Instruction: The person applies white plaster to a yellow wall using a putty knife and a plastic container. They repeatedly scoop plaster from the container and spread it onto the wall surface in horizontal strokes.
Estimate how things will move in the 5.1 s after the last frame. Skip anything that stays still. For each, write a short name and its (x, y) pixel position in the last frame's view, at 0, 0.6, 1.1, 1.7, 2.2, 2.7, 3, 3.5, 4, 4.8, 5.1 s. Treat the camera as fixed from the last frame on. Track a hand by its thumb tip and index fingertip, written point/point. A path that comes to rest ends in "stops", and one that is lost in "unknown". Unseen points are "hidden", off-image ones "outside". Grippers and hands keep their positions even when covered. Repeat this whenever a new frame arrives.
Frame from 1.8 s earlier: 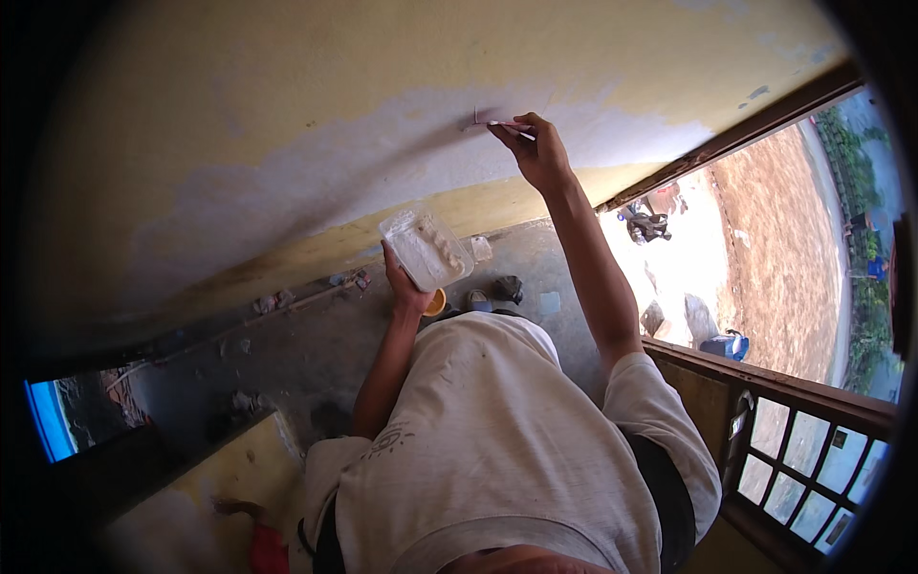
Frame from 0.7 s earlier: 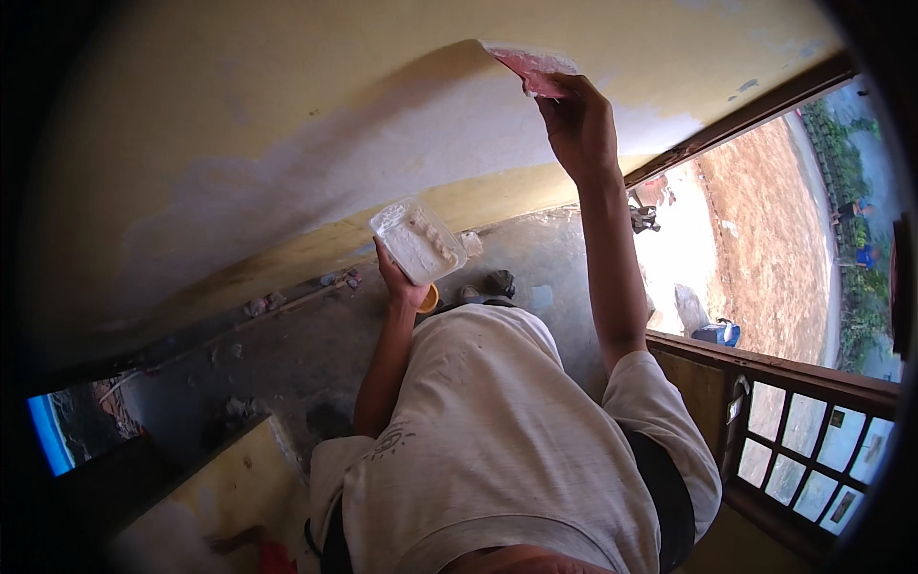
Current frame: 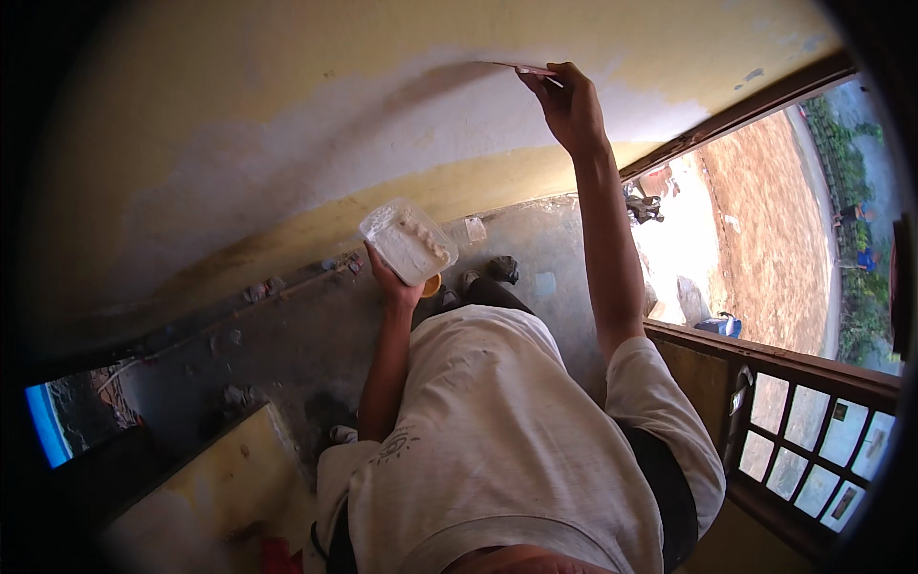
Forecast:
red plastic putty knife: (524, 69) (494, 123) (566, 76) (537, 84) (566, 114) (596, 45) (566, 108) (574, 103) (649, 31) (600, 56) (567, 111)
clear plastic plaster container: (409, 241) (405, 253) (436, 227) (454, 220) (468, 213) (470, 207) (472, 209) (473, 210) (478, 207) (478, 213) (478, 216)
left hand: (369, 238)/(391, 216) (367, 243)/(390, 221) (396, 221)/(421, 202) (416, 218)/(436, 196) (429, 217)/(444, 194) (431, 208)/(448, 186) (430, 209)/(448, 187) (434, 201)/(456, 181) (440, 201)/(461, 183) (439, 208)/(461, 190) (440, 210)/(463, 192)
right hand: (551, 70)/(534, 72) (512, 121)/(497, 125) (586, 95)/(573, 88) (565, 81)/(553, 84) (585, 118)/(568, 115) (623, 63)/(610, 59) (584, 120)/(570, 116) (596, 101)/(581, 102) (675, 51)/(649, 40) (625, 73)/(608, 70) (582, 117)/(566, 117)

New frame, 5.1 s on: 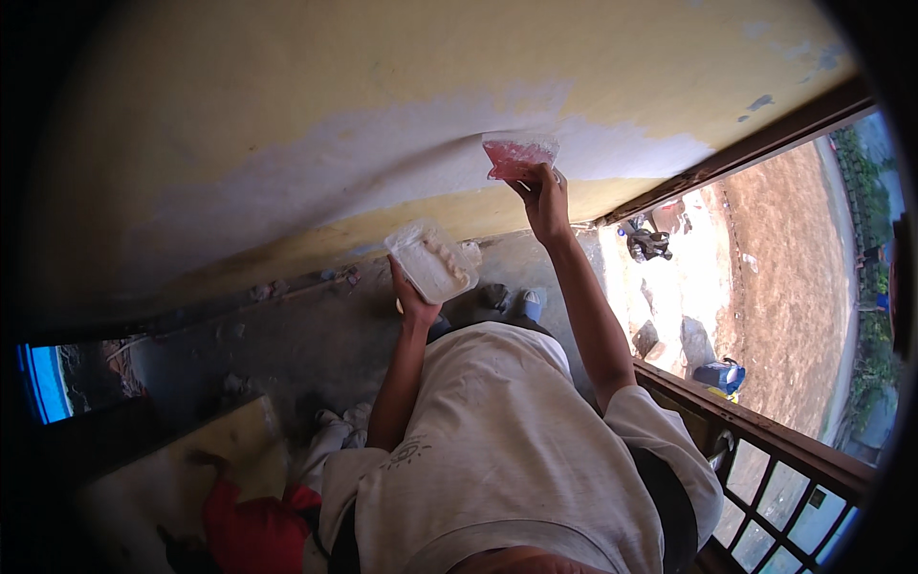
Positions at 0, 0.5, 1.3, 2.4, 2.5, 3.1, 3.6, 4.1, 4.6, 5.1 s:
red plastic putty knife: (518, 155) (523, 149) (524, 147) (543, 139) (548, 133) (596, 127) (541, 137) (550, 132) (615, 126) (664, 80)
clear plastic plaster container: (430, 261) (431, 260) (432, 263) (428, 265) (429, 264) (435, 261) (433, 263) (434, 262) (435, 262) (468, 248)
left hand: (392, 255)/(418, 236) (391, 255)/(415, 237) (392, 257)/(417, 238) (389, 261)/(413, 241) (390, 261)/(414, 240) (398, 255)/(421, 238) (395, 256)/(419, 238) (395, 257)/(420, 238) (397, 255)/(420, 238) (431, 238)/(455, 222)
right hand: (535, 162)/(516, 162) (543, 157)/(528, 159) (551, 150)/(525, 149) (573, 138)/(554, 139) (580, 132)/(560, 132) (609, 142)/(601, 137) (561, 147)/(549, 142) (574, 140)/(561, 135) (635, 137)/(623, 132) (693, 88)/(680, 81)

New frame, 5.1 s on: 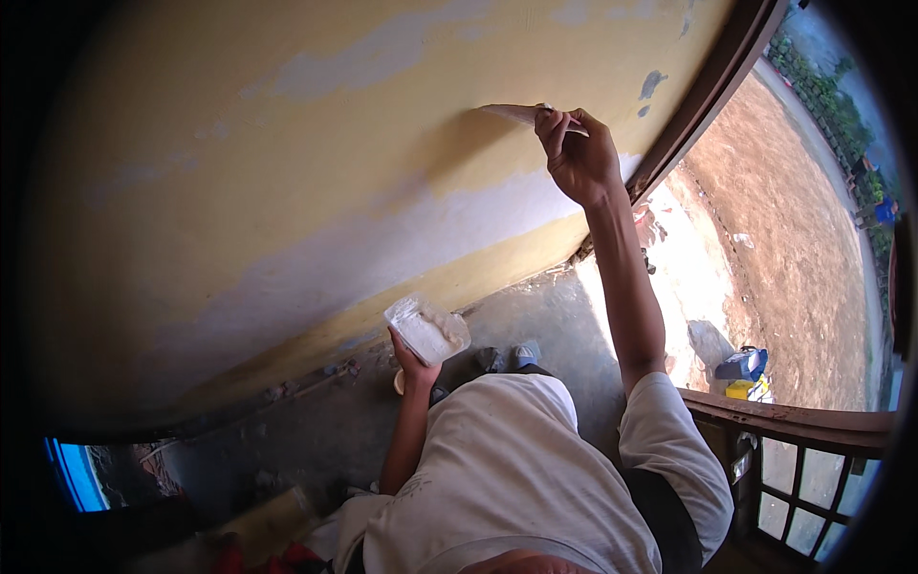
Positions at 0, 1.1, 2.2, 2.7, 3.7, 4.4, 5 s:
red plastic putty knife: (531, 116) (535, 199) (640, 128) (475, 166) (395, 158) (457, 159) (509, 146)
clear plastic plaster container: (426, 329) (466, 319) (437, 329) (437, 321) (439, 319) (453, 313) (454, 315)
left hand: (389, 327)/(410, 307) (429, 319)/(449, 298) (400, 327)/(421, 306) (400, 314)/(424, 298) (404, 310)/(428, 293) (416, 303)/(439, 286) (417, 307)/(441, 290)
right hand: (565, 110)/(546, 110) (550, 203)/(542, 206) (632, 143)/(635, 132) (489, 189)/(485, 158) (434, 174)/(412, 136) (488, 186)/(467, 158) (518, 172)/(513, 144)

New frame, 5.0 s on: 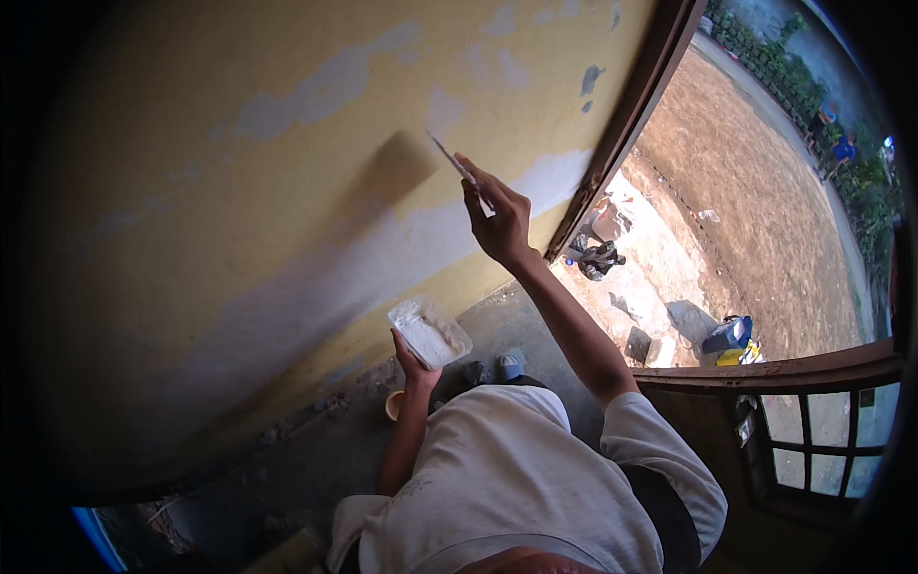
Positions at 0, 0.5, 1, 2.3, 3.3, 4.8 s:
red plastic putty knife: (456, 165) (526, 84) (514, 138) (434, 329) (427, 290) (427, 303)
clear plastic plaster container: (429, 331) (424, 334) (422, 336) (391, 390) (373, 432) (373, 421)
left hand: (392, 329)/(413, 310) (386, 332)/(407, 312) (385, 332)/(406, 313) (364, 391)/(380, 369) (343, 436)/(357, 415) (340, 427)/(356, 404)
right hand: (467, 188)/(459, 163) (544, 99)/(547, 87) (511, 165)/(503, 142) (447, 324)/(449, 321) (433, 289)/(434, 289) (439, 306)/(435, 304)

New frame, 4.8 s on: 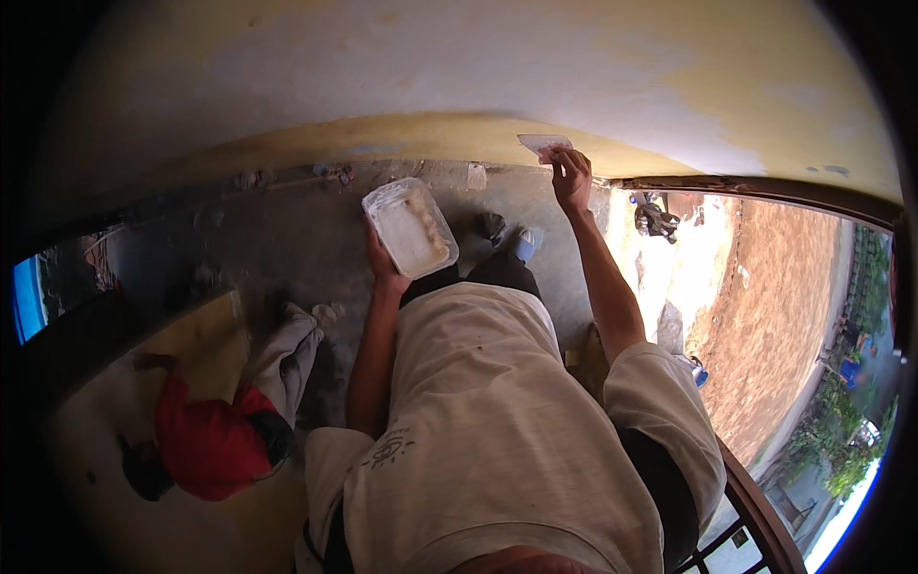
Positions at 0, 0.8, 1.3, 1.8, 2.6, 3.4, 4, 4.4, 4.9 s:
red plastic putty knife: (546, 148) (568, 212) (553, 205) (603, 184) (607, 154) (577, 122) (592, 106) (644, 43) (502, 104)
clear plastic plaster container: (410, 228) (474, 213) (517, 203) (538, 187) (537, 158) (492, 156) (466, 164) (451, 161) (437, 167)
left hand: (369, 216)/(402, 198) (430, 169)/(487, 170) (492, 161)/(540, 169) (512, 147)/(562, 151) (504, 116)/(565, 120) (449, 129)/(494, 121) (422, 140)/(462, 129) (408, 138)/(449, 127) (398, 150)/(434, 137)
right hand: (555, 159)/(554, 155) (588, 224)/(585, 214) (548, 218)/(573, 197) (618, 201)/(617, 193) (612, 167)/(605, 167) (603, 132)/(588, 122) (617, 121)/(599, 115) (656, 54)/(639, 45) (522, 108)/(505, 108)

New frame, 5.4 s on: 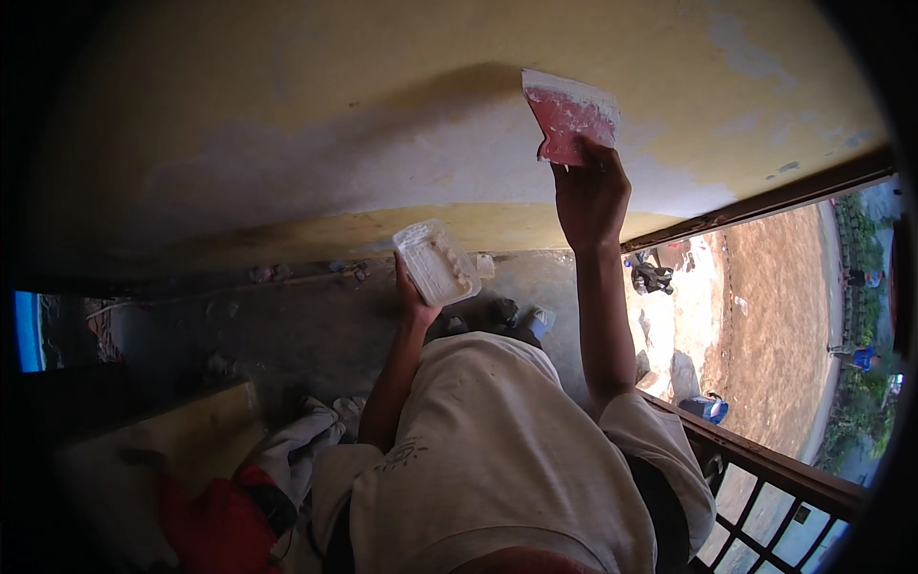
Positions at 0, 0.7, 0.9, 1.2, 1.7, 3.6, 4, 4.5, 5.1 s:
red plastic putty knife: (569, 116) (503, 131) (545, 87) (503, 211) (570, 110) (620, 116) (589, 184) (644, 153) (687, 112)
clear plastic plaster container: (436, 263) (428, 263) (427, 264) (426, 268) (433, 269) (481, 256) (488, 254) stops
left hand: (396, 253)/(425, 235) (389, 255)/(417, 237) (386, 258)/(415, 239) (384, 260)/(412, 241) (394, 257)/(423, 241) (442, 244)/(468, 228) (450, 241)/(478, 227) stops
right hand: (591, 149)/(576, 139) (530, 129)/(512, 128) (580, 115)/(554, 105) (515, 214)/(503, 213) (593, 116)/(570, 109) (654, 132)/(635, 125) (615, 187)/(600, 184) (664, 175)/(645, 167) (684, 137)/(676, 131)

